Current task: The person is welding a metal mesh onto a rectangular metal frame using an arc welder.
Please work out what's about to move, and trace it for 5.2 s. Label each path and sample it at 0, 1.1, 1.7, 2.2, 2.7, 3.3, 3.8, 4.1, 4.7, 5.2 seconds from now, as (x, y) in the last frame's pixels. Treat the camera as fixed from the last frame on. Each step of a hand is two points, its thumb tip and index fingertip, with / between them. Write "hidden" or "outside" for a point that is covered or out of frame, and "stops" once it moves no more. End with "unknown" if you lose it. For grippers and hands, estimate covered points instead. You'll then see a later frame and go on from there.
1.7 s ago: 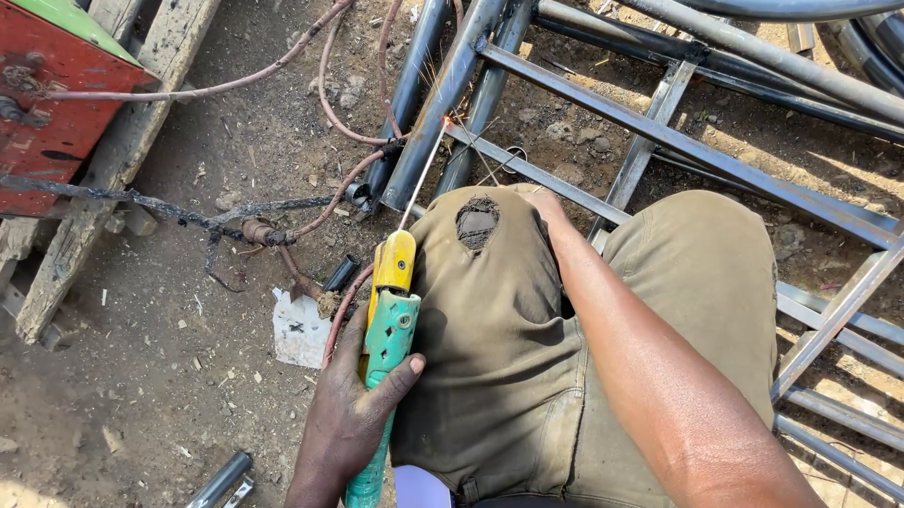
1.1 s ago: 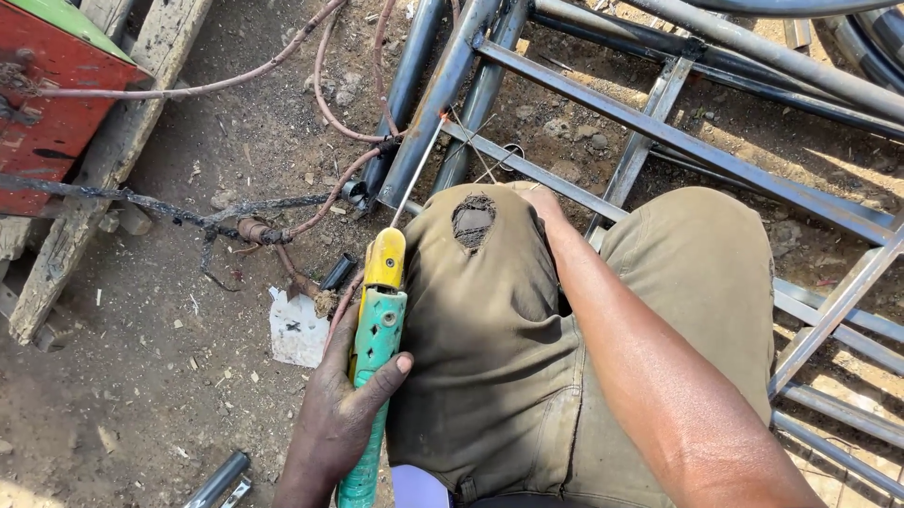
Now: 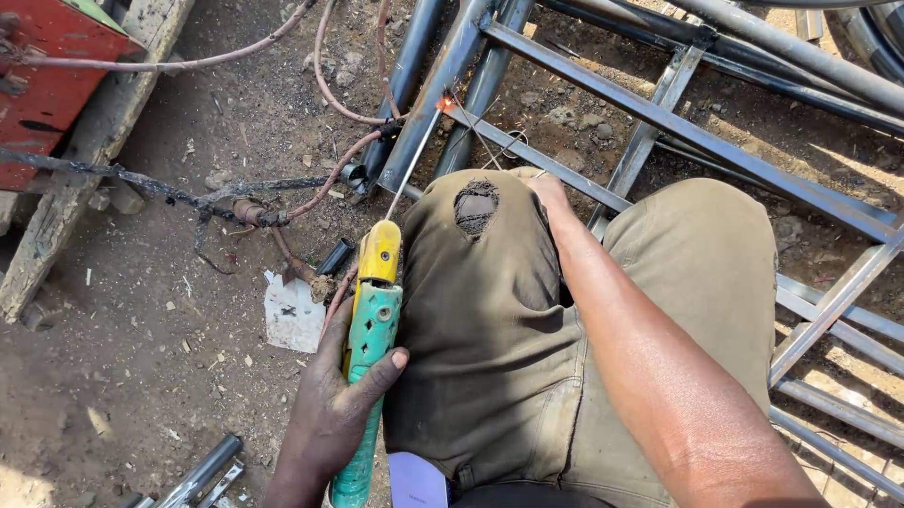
green and yellow electrode holder with welding rod: (371, 336) (373, 328) (374, 327) (379, 319) (374, 319) (379, 314) (378, 314) (382, 311) (386, 309) (358, 315)
left hand: (401, 352)/(363, 274) (404, 343)/(365, 268) (405, 342)/(368, 273) (409, 335)/(375, 264) (403, 335)/(363, 261) (408, 329)/(374, 260) (405, 333)/(366, 256) (412, 329)/(373, 255) (415, 326)/(379, 255) (375, 317)/(381, 306)
right hand: (512, 190)/(502, 180) (510, 191)/(502, 180) (508, 190)/(502, 180) (505, 187)/(501, 181) (498, 173)/(500, 169) stops

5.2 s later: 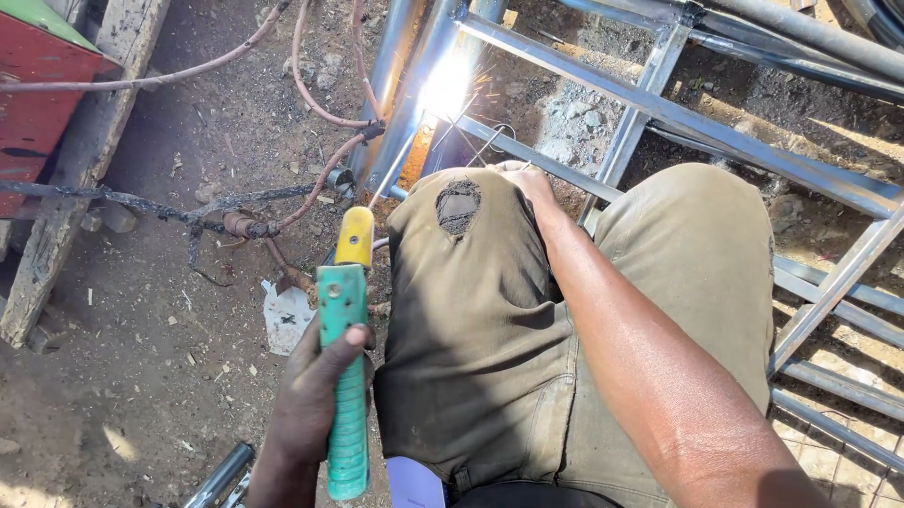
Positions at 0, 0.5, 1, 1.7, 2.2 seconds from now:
left hand: (362, 331)/(369, 318) (342, 343)/(352, 341) (361, 336)/(359, 341) (366, 331)/(362, 333) (361, 343)/(361, 341)

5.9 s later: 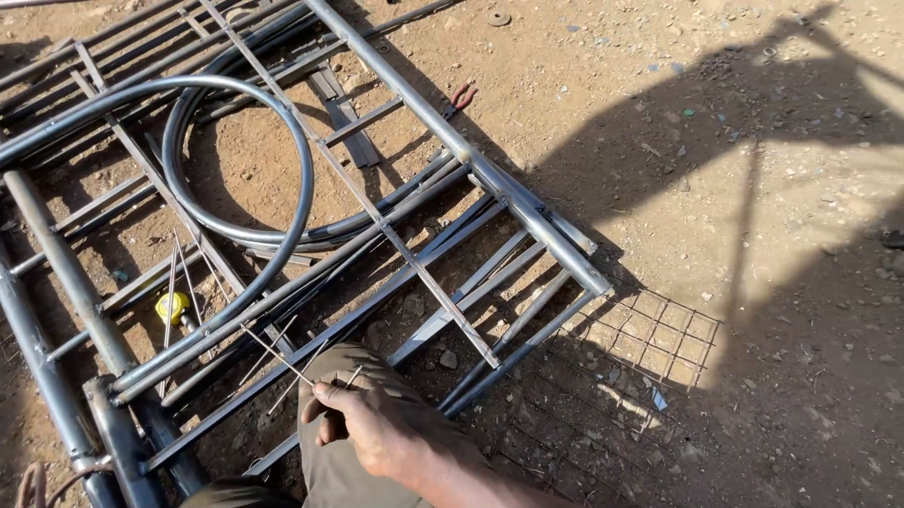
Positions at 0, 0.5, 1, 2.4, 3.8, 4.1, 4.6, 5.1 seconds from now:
green and yellow electrode holder with welding rod: hidden hidden (254, 273) (504, 336) (503, 337) (503, 337) (503, 337) (496, 336)
small piece of wire mesh: (290, 364) (426, 333) (495, 323) (578, 356) (562, 272) (560, 268) (557, 263) (557, 272)
right hand: (317, 387)/(303, 398) (444, 369)/(429, 369) (510, 362)/(495, 356) (582, 381)/(576, 376) (575, 293)/(568, 293) (572, 292)/(566, 290) (569, 284)/(562, 290) (567, 295)/(570, 291)

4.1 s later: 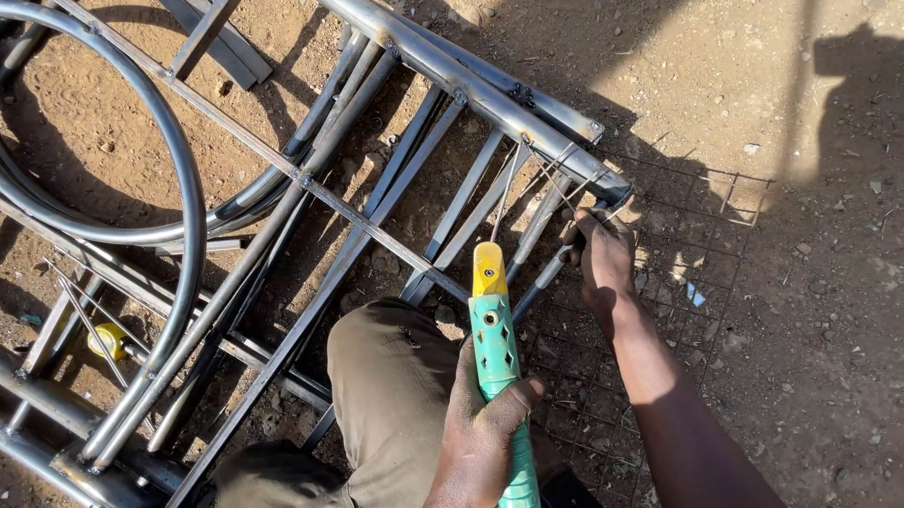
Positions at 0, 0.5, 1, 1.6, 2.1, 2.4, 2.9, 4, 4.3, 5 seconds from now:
small piece of wire mesh: (557, 185) (552, 184) (553, 187) (555, 187) (559, 189) (562, 212) (568, 235) (556, 194) stops
left hand: (535, 383)/(505, 333) (535, 381)/(512, 337) (522, 383)/(507, 366) (526, 382)/(511, 355) (521, 383)/(506, 347) (522, 380)/(508, 344) (526, 379)/(506, 332) (528, 400)/(488, 333) (532, 400)/(500, 332) (533, 395)/(502, 328)
right hand: (579, 216)/(570, 213) (574, 214)/(564, 221) (572, 217)/(574, 209) (574, 215)/(574, 209) (583, 231)/(577, 222) (582, 250)/(579, 228) (569, 271)/(560, 250) (574, 257)/(557, 241) (573, 252)/(557, 236) (575, 257)/(565, 233)

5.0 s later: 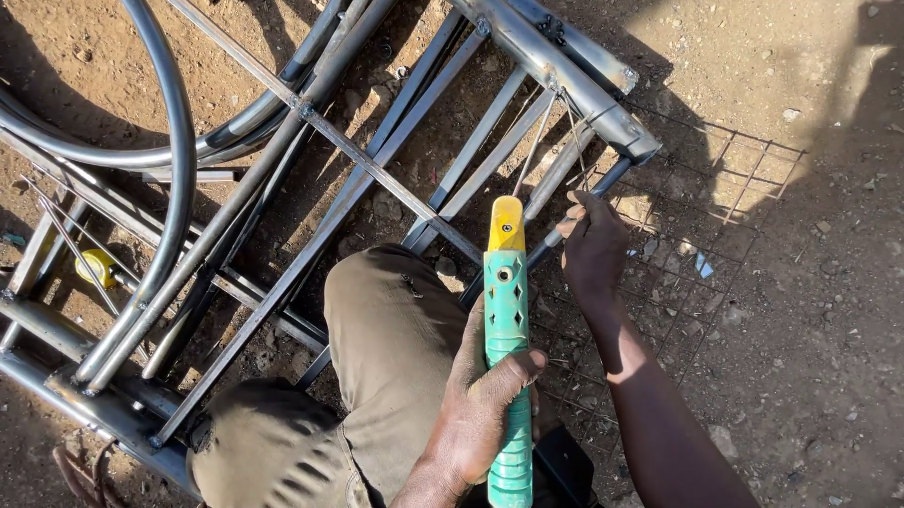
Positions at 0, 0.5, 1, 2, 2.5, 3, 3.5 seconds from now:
green and yellow electrode holder with welding rod: (507, 322) (487, 327) (493, 326) (486, 316) stops
left hand: (536, 359)/(507, 286) (516, 359)/(508, 335) (521, 360)/(509, 304) (515, 353)/(506, 304) (519, 351)/(507, 310) stops

